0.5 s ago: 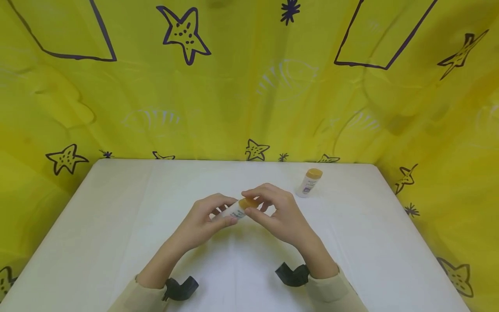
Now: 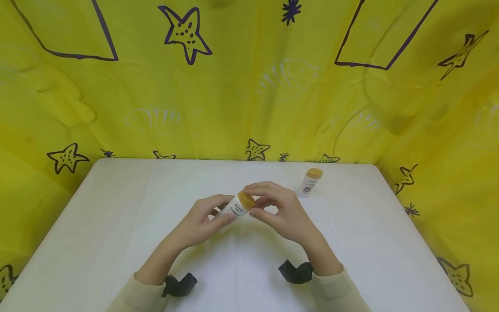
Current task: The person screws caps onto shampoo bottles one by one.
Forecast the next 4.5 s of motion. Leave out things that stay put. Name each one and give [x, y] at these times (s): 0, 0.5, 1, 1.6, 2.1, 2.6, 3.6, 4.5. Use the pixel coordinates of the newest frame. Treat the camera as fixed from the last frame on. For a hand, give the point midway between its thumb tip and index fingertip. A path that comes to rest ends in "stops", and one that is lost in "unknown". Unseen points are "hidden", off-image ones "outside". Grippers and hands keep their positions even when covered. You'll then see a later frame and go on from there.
small white shampoo bottle with orange cap: [236, 207] [233, 226] [236, 221] [237, 216] [237, 215] [239, 214] [236, 209] [229, 198]
left hand: [241, 211] [242, 223] [244, 222] [246, 220] [246, 217] [247, 217] [241, 210] [234, 198]
right hand: [251, 204] [248, 215] [249, 216] [250, 215] [250, 209] [252, 207] [249, 202] [243, 199]

